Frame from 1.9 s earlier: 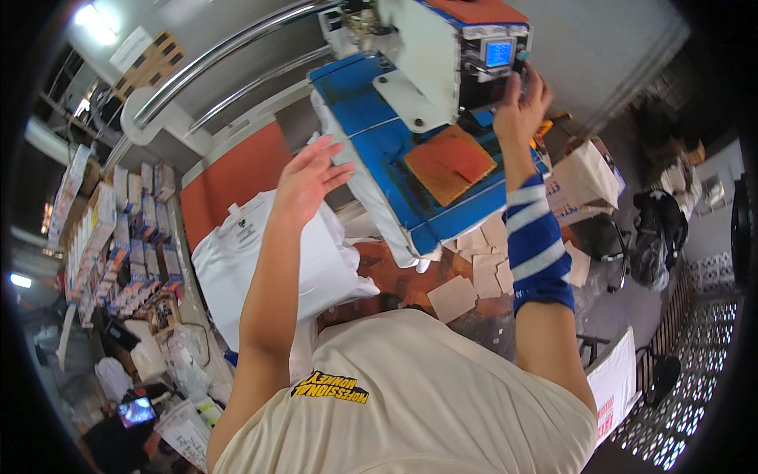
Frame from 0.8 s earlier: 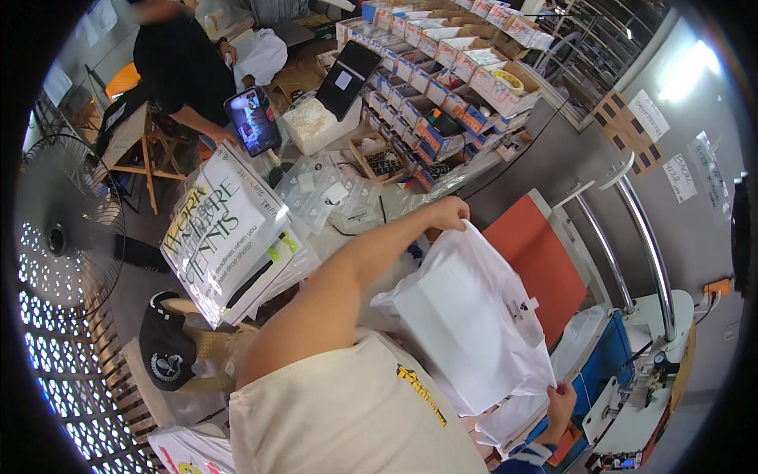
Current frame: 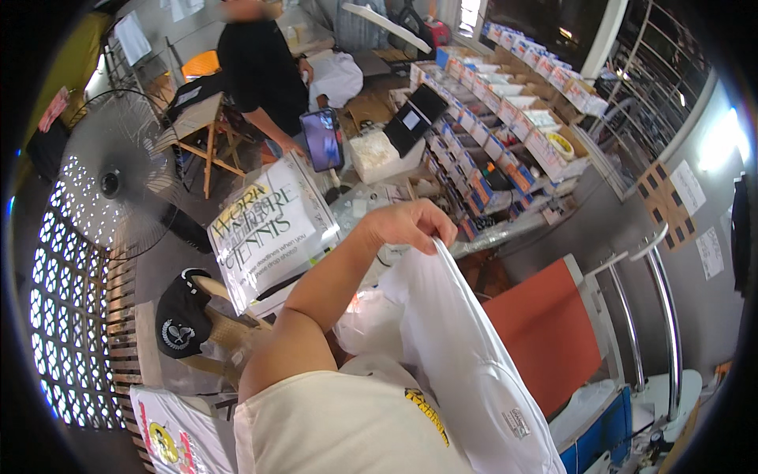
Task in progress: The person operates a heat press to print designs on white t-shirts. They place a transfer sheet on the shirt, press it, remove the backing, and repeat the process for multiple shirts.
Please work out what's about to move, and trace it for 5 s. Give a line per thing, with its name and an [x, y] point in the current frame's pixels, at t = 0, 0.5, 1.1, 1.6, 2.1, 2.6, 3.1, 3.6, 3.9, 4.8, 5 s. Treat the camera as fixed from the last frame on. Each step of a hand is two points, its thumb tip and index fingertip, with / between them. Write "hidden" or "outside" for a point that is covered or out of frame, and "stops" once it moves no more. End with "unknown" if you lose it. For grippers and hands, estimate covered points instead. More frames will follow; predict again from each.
white t-shirt: [468, 367] [464, 358] [462, 360] [463, 363] [469, 394] [542, 369] [508, 354] [511, 351] [506, 353] stops
left hand: [431, 258]/[441, 249] [431, 258]/[436, 250] [429, 261]/[433, 250] [430, 262]/[436, 256] [419, 264]/[428, 259] [532, 193]/[530, 190] [551, 225]/[548, 225] [535, 248]/[535, 238] [424, 289]/[425, 297] [400, 284]/[404, 286] [403, 285]/[408, 288]
right hand: outside outside outside [561, 473]/outside outside [625, 451]/[625, 451] [608, 379]/[604, 379] [592, 380]/[592, 383] [489, 449]/[484, 440] [491, 472]/[492, 462] [489, 469]/[489, 461]

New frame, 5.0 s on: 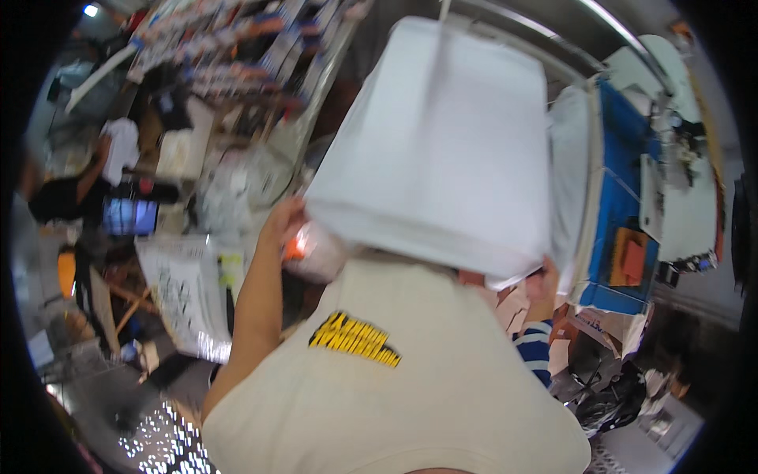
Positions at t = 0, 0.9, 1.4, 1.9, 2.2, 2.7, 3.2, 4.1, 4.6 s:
white t-shirt: [441, 154] [446, 151] [450, 137] [443, 140] [444, 136] [450, 145] [449, 152] [441, 142] [441, 142]
left hand: [301, 202]/[309, 198] [344, 201]/[351, 204] [344, 52]/[366, 61] [342, 57]/[345, 55] [344, 53]/[352, 52] [345, 164]/[360, 173] [294, 188]/[302, 182] [211, 247]/[191, 244] [219, 256]/[201, 252]
right hand: [546, 255]/[539, 246] [512, 232]/[501, 230] [571, 126]/[551, 116] [567, 133]/[555, 128] [571, 133]/[552, 128] [527, 223]/[512, 221] [544, 254]/[536, 248] [574, 203]/[581, 197] [613, 186]/[619, 186]

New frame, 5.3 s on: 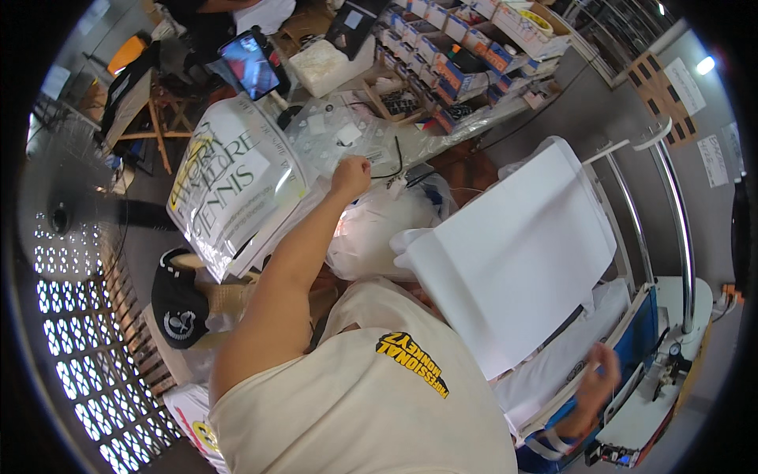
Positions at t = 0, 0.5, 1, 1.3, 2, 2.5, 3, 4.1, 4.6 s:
small GRAND SLAM transfer: hidden hidden hidden hidden hidden [464, 162] [507, 305] [583, 261] [594, 258]
left hand: [367, 166]/[366, 164] [399, 110]/[401, 103] [399, 107]/[400, 103] [408, 111]/[405, 111] [403, 105]/[403, 105] [462, 161]/[460, 161] [507, 295]/[505, 290] [570, 240]/[575, 236] [569, 257]/[580, 249]
right hand: [598, 357]/[603, 352] [500, 369]/[502, 368] [483, 367]/[486, 366] [497, 353]/[498, 350] [492, 333]/[495, 330] [495, 314]/[495, 311] [513, 312]/[513, 314] [587, 272]/[585, 273] [593, 282]/[590, 280]

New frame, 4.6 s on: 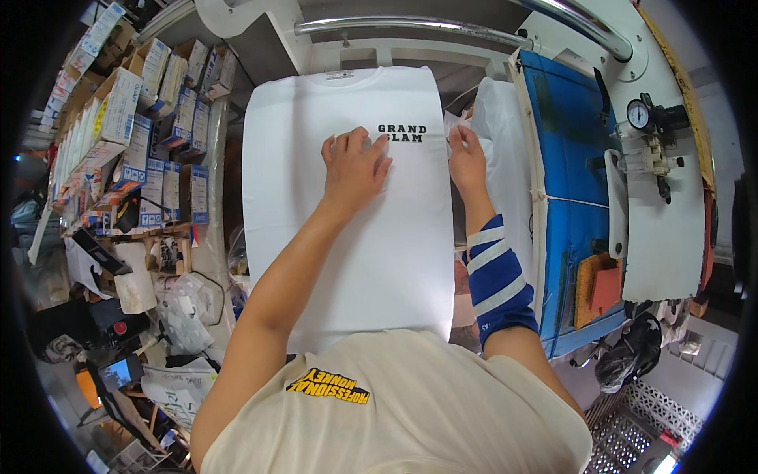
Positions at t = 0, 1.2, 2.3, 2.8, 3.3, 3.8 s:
left hand: [382, 163]/[382, 142] [373, 162]/[377, 144] [343, 164]/[352, 151] [348, 188]/[351, 174] [333, 266]/[335, 257] [350, 138]/[355, 125]
right hand: [446, 133]/[444, 130] [402, 166]/[410, 144] [449, 152]/[445, 172] [474, 167]/[467, 168] [640, 294]/[639, 291] [626, 275]/[636, 272]

